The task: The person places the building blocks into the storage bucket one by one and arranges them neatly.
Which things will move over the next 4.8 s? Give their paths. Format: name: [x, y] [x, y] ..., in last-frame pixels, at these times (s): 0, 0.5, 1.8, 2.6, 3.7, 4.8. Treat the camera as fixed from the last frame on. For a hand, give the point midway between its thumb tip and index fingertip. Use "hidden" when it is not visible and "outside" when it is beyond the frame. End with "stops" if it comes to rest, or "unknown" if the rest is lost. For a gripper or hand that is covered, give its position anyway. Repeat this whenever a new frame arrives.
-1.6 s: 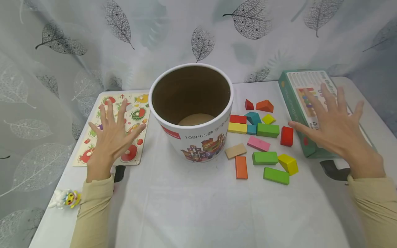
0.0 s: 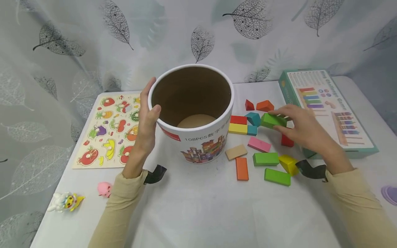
green wooden block: [274, 121] [243, 73] [186, 125] stops
right hand: [274, 122] [248, 75] [249, 96] [262, 161] unknown

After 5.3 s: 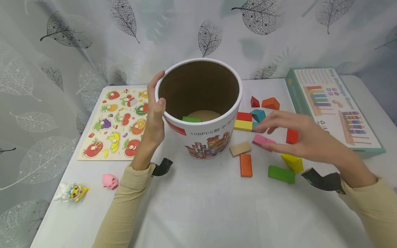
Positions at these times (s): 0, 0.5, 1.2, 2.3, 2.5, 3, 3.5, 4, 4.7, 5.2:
green wooden block: [282, 174] [281, 173] [268, 163] [238, 73] [222, 77] [214, 115] hidden hidden hidden hidden
yellow wedge block: [293, 163] [293, 163] [293, 163] [293, 163] [293, 163] [293, 163] [293, 163] [293, 163] [287, 158] [287, 151]
right hand: [263, 143] [277, 174] [263, 166] [242, 77] [225, 78] [221, 82] [252, 100] [292, 147] [285, 163] [290, 155]

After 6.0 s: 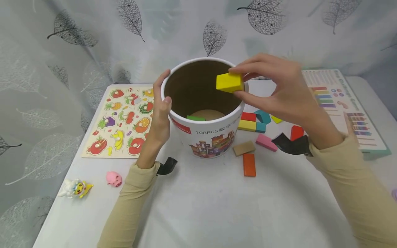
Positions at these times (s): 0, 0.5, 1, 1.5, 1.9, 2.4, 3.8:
yellow wedge block: [230, 83] [218, 77] [229, 110] hidden hidden hidden hidden
pink rectangular block: [266, 143] [266, 143] [266, 143] [266, 143] [266, 143] [269, 142] [227, 73]
right hand: [239, 85] [225, 80] [237, 81] [271, 114] [267, 137] [268, 143] [228, 76]

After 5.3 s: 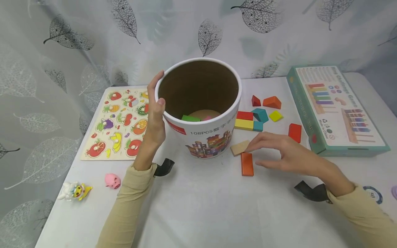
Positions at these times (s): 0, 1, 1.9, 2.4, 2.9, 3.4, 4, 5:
orange rectangular block: [247, 164] [251, 171] [215, 77] [212, 116] stops
natural wood block: [240, 147] [240, 147] [240, 147] [240, 147] [240, 147] [241, 149] [268, 116] hidden
right hand: [254, 159] [251, 174] [218, 80] [238, 89] [251, 145] [242, 152] [269, 121] [244, 79]

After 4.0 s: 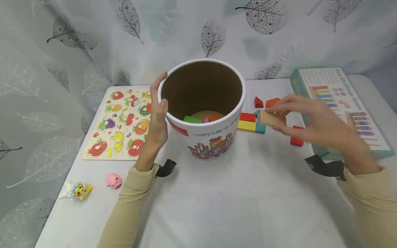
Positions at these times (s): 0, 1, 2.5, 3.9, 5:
yellow rectangular block: [247, 126] [247, 126] [258, 120] [218, 118] [218, 118]
red rectangular block: [247, 117] [247, 117] [247, 117] [247, 117] [265, 69]
right hand: [272, 123] [247, 80] [258, 121] [248, 89] [262, 69]

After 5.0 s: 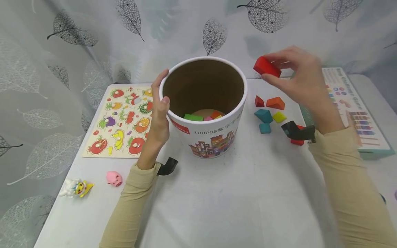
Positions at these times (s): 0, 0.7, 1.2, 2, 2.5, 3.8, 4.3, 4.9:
red rectangular block: [267, 68] [220, 76] hidden hidden hidden hidden hidden hidden
small teal cube: [265, 128] [265, 128] [265, 128] [267, 130] [272, 103] hidden hidden hidden
teal wedge block: [264, 116] [264, 116] [264, 116] [264, 116] [264, 116] [264, 116] [263, 116] [266, 71]
right hand: [264, 68] [220, 78] [252, 72] [266, 133] [272, 106] [264, 97] [264, 116] [268, 77]

